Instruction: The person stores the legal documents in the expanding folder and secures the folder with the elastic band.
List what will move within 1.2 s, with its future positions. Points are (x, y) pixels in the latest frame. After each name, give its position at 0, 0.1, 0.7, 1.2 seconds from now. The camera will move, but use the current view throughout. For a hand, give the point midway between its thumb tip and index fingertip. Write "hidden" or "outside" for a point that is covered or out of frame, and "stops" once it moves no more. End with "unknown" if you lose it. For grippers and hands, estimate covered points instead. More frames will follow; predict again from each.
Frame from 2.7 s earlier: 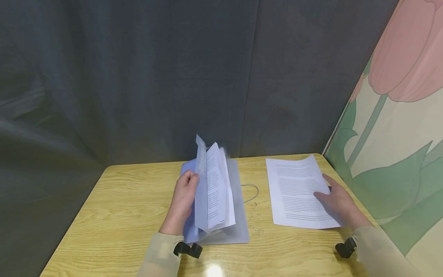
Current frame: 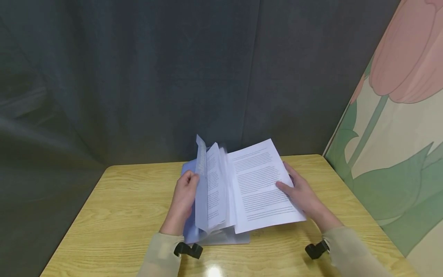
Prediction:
white printed document: (263, 187) (261, 187) (251, 186) (244, 187)
right hand: (286, 171) (284, 171) (272, 170) (265, 173)

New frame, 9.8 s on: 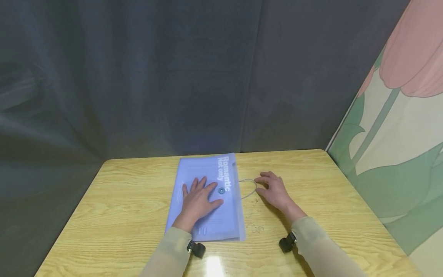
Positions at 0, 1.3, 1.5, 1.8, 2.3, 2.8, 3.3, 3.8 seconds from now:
right hand: (262, 184) (254, 186) (252, 185) (247, 184) (240, 183) (233, 185) (229, 188) unknown

